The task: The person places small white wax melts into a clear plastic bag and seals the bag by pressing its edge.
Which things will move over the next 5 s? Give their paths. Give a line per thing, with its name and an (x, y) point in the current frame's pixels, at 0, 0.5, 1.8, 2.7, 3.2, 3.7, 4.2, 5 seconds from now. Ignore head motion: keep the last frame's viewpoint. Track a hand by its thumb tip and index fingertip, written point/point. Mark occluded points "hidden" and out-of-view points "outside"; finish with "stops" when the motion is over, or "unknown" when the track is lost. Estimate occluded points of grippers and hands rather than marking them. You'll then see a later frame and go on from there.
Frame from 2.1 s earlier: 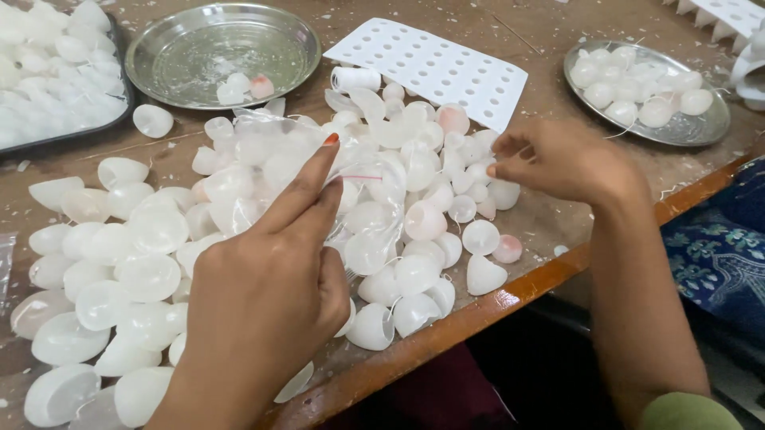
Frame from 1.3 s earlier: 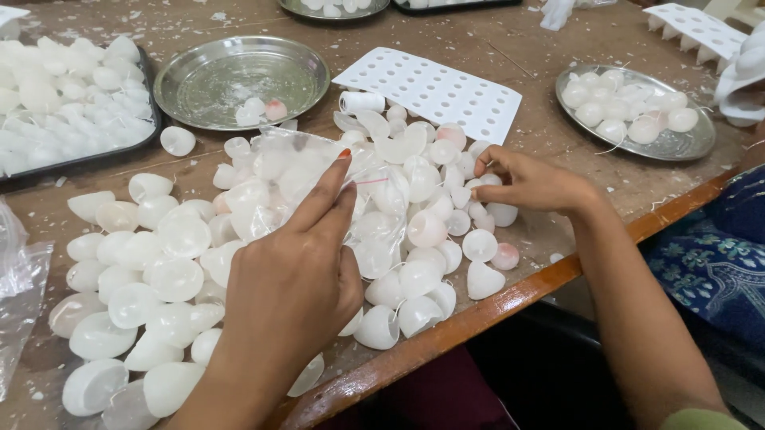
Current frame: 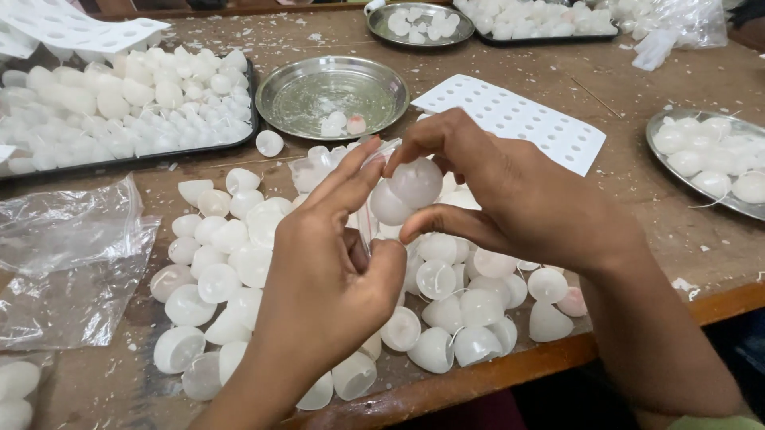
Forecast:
clear plastic zip bag: (356, 197) (368, 205) (378, 202) (385, 237) (337, 195) (341, 195) (343, 197) (353, 201)
small white wax melt: hidden hidden (545, 198) (402, 208) hidden hidden hidden hidden
cone-shaped white wax melt: hidden hidden hidden (611, 190) (611, 190) (595, 194) (580, 202) (600, 216)
left hand: (383, 244)/(383, 159) (353, 239)/(357, 144) (357, 230)/(373, 149) (380, 249)/(394, 170) (322, 224)/(323, 139) (324, 224)/(328, 144) (324, 226)/(331, 144) (333, 228)/(340, 144)
right hand: (409, 233)/(402, 150) (522, 93)/(523, 75) (525, 201)/(537, 182) (419, 227)/(408, 183) (566, 123)/(572, 114) (576, 191)/(586, 185) (567, 195)/(554, 188) (547, 180)/(535, 171)

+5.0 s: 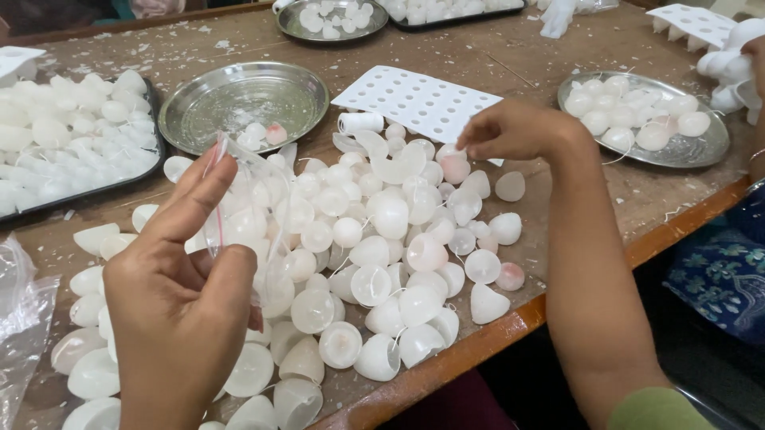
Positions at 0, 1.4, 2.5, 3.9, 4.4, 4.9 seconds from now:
clear plastic zip bag: (251, 221) (254, 222) (123, 197) (305, 204) (301, 230) (315, 232)
left hand: (231, 256)/(222, 161) (240, 256)/(227, 162) (55, 218)/(44, 118) (205, 153)/(186, 110) (256, 172)/(227, 117) (282, 180)/(281, 165)
right hand: (479, 158)/(466, 149) (447, 180)/(432, 156) (331, 136)/(322, 130) (366, 115)/(357, 103) (330, 162)/(324, 141) (318, 172)/(318, 140)

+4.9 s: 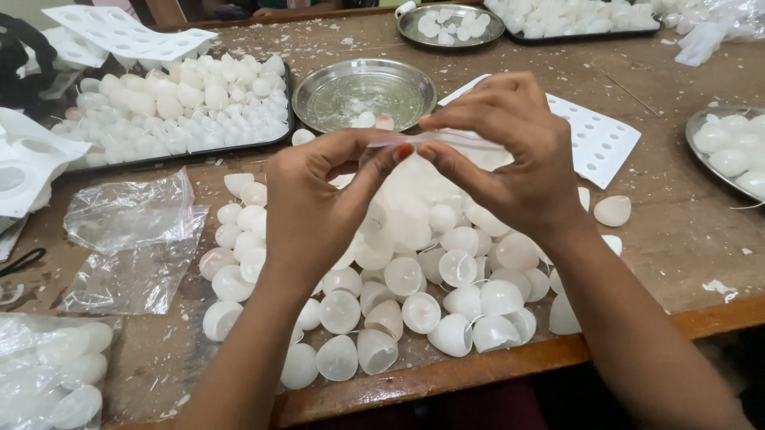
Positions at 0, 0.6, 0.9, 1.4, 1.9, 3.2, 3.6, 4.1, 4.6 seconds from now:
clear plastic zip bag: (412, 197) (416, 197) (416, 198) (419, 196) (419, 195) (429, 200) stops
left hand: (399, 149)/(398, 139) (403, 142)/(404, 133) (404, 143)/(405, 139) (406, 147)/(407, 147) (404, 141)/(405, 133) (417, 159)/(409, 143) (418, 161)/(412, 149) (412, 152)/(398, 140) (415, 159)/(409, 147)
right hand: (424, 149)/(431, 123) (419, 148)/(427, 138) (420, 150)/(428, 138) (420, 156)/(424, 144) (433, 149)/(441, 136) (430, 159)/(437, 146) stops

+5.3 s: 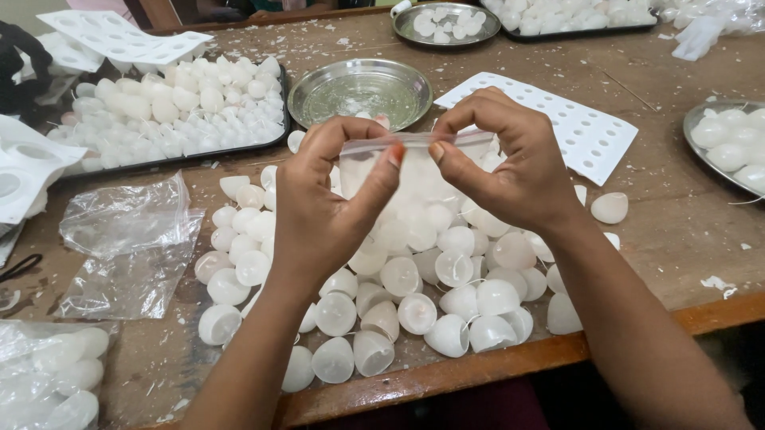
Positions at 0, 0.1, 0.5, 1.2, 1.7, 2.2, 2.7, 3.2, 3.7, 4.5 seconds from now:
left hand: (396, 157)/(384, 144) (403, 164)/(393, 148) (408, 163)/(409, 147) (406, 162)/(403, 146) (404, 163)/(403, 148) (396, 155)/(392, 143) (382, 149)/(395, 122) (396, 160)/(399, 149) (407, 160)/(400, 150) (405, 158)/(400, 150)
right hand: (438, 153)/(441, 142) (434, 157)/(437, 146) (429, 160)/(430, 149) (428, 159)/(426, 143) (424, 158)/(423, 145) (431, 151)/(432, 133) (428, 158)/(431, 142) (427, 168)/(427, 155) (424, 162)/(426, 148) (428, 163)/(430, 149)

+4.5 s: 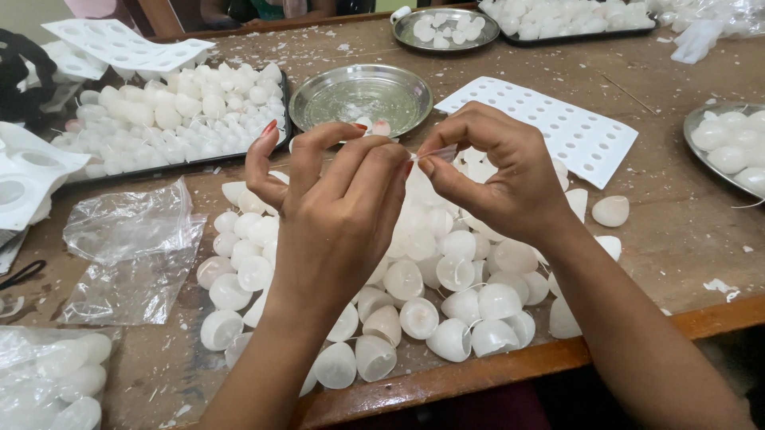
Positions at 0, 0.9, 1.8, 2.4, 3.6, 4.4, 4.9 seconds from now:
clear plastic zip bag: (418, 209) (410, 210) (417, 209) (420, 208) (410, 213) (404, 200) (408, 209)
left hand: (403, 164)/(398, 156) (399, 171)/(390, 157) (409, 174)/(407, 162) (410, 171)/(406, 161) (396, 172)/(388, 165) (377, 167)/(370, 147) (396, 170)/(388, 152)
right hand: (427, 169)/(429, 155) (432, 167)/(434, 153) (426, 170)/(432, 159) (425, 166)/(428, 155) (436, 164)/(440, 155) (452, 144)/(455, 143) (424, 163)/(428, 153)

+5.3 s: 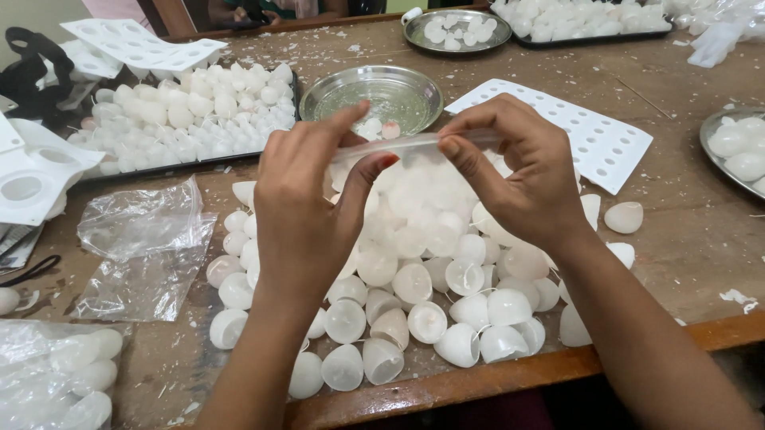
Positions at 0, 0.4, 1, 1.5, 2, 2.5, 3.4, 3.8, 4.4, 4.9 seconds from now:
clear plastic zip bag: (416, 197) (465, 170) (438, 162) (454, 158) (420, 176) (367, 180) (35, 329) (19, 375) stops
empty clear plastic bag: (140, 220) (140, 220) (140, 220) (140, 220) (140, 220) (140, 220) (140, 220) (140, 220) (135, 211) (200, 104)
left hand: (395, 164)/(368, 117) (452, 219)/(438, 169) (411, 178)/(419, 181) (414, 183)/(400, 149) (384, 160)/(386, 145) (289, 159)/(358, 146) outside (119, 347)/(130, 307) (194, 212)/(187, 212) (226, 117)/(225, 108)
right hand: (446, 146)/(448, 138) (508, 93)/(504, 99) (496, 97)/(494, 95) (508, 92)/(504, 92) (471, 120)/(470, 112) (432, 155)/(451, 119) (331, 401)/(322, 388) (351, 393)/(351, 384) (348, 403)/(352, 391) (351, 410)/(356, 400)

